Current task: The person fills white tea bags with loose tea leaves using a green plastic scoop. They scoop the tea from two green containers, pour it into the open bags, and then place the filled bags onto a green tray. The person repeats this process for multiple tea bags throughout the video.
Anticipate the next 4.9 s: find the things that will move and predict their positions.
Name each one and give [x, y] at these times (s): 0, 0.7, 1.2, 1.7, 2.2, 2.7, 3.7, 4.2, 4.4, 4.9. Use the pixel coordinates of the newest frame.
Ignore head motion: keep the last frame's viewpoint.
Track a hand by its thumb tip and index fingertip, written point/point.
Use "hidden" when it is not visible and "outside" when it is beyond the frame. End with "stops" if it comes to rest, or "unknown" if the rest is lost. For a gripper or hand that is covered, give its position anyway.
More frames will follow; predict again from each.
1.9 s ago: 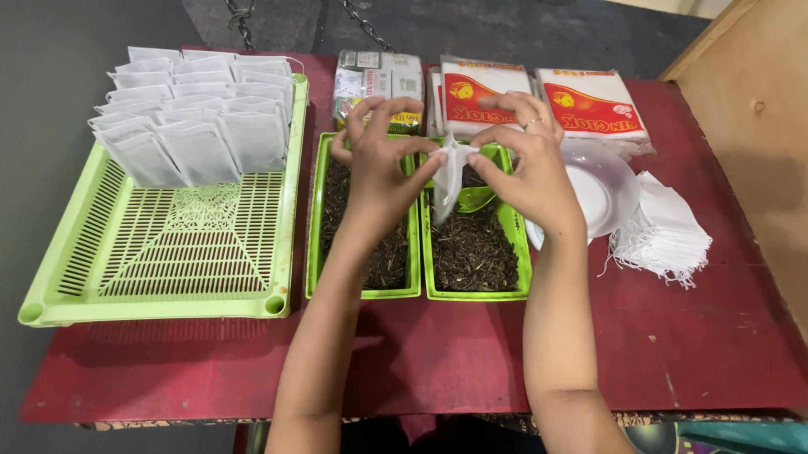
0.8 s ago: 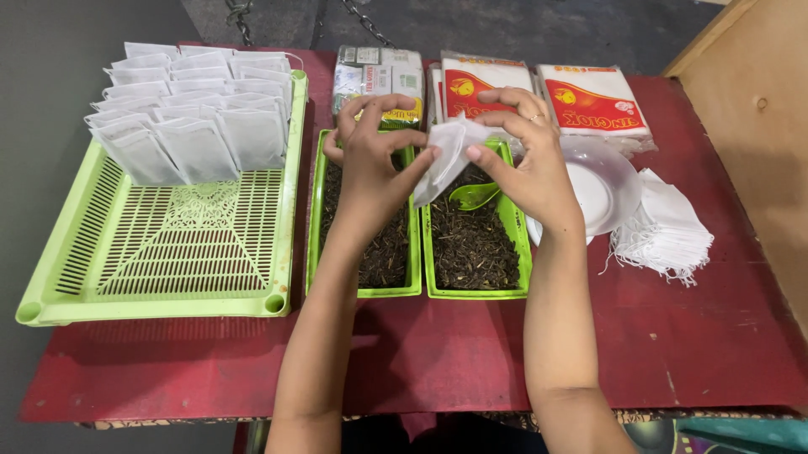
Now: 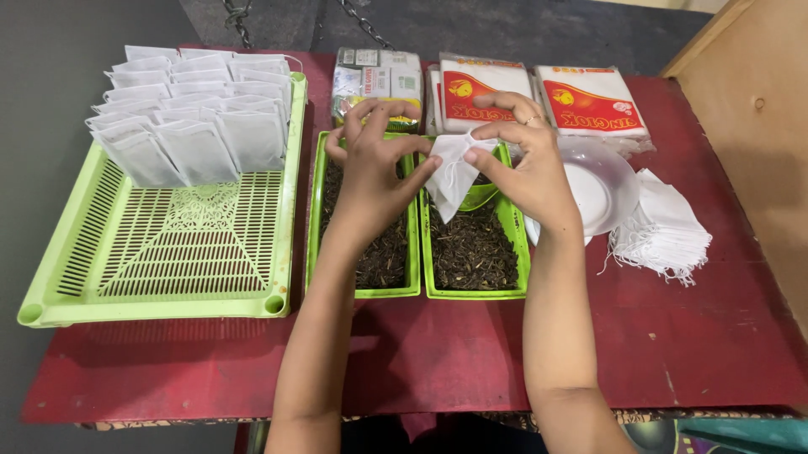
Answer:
white tea bag: [452, 170] [462, 153] [467, 151] [449, 163] [415, 151] [419, 155] [422, 161] stops
green plastic scoop: [484, 193] [484, 193] [484, 193] [484, 193] [484, 193] [492, 188] [495, 205] [485, 175] [484, 179] [483, 193]
left hand: [436, 158]/[430, 157] [471, 183]/[450, 132] [449, 230]/[440, 147] [436, 189]/[435, 166] [400, 171]/[392, 152] [407, 168]/[398, 156] [413, 169]/[398, 160] [408, 176]/[397, 160] stops
right hand: [464, 153]/[471, 144] [480, 135]/[478, 130] [492, 132]/[490, 126] [460, 170]/[459, 142] [518, 178]/[523, 154] [520, 178]/[525, 173] [514, 204]/[511, 200] [496, 173]/[500, 169] [509, 179]/[511, 176] [496, 186]/[498, 180]

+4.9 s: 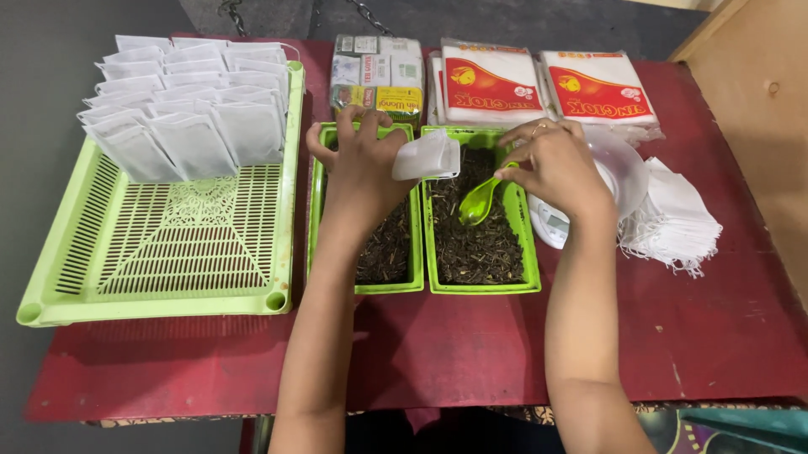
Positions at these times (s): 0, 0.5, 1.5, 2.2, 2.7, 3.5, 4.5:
green plastic scoop: [489, 188] [489, 182] [490, 213] [491, 181] [487, 168] stops
left hand: [410, 170]/[400, 152] [419, 181]/[411, 158] [417, 179]/[407, 161] [414, 187]/[403, 157] stops
right hand: [501, 178]/[503, 172] [500, 177]/[504, 174] [496, 183]/[502, 203] [499, 155]/[506, 166] [492, 157]/[502, 161] [492, 157]/[502, 158] [499, 149]/[513, 161]

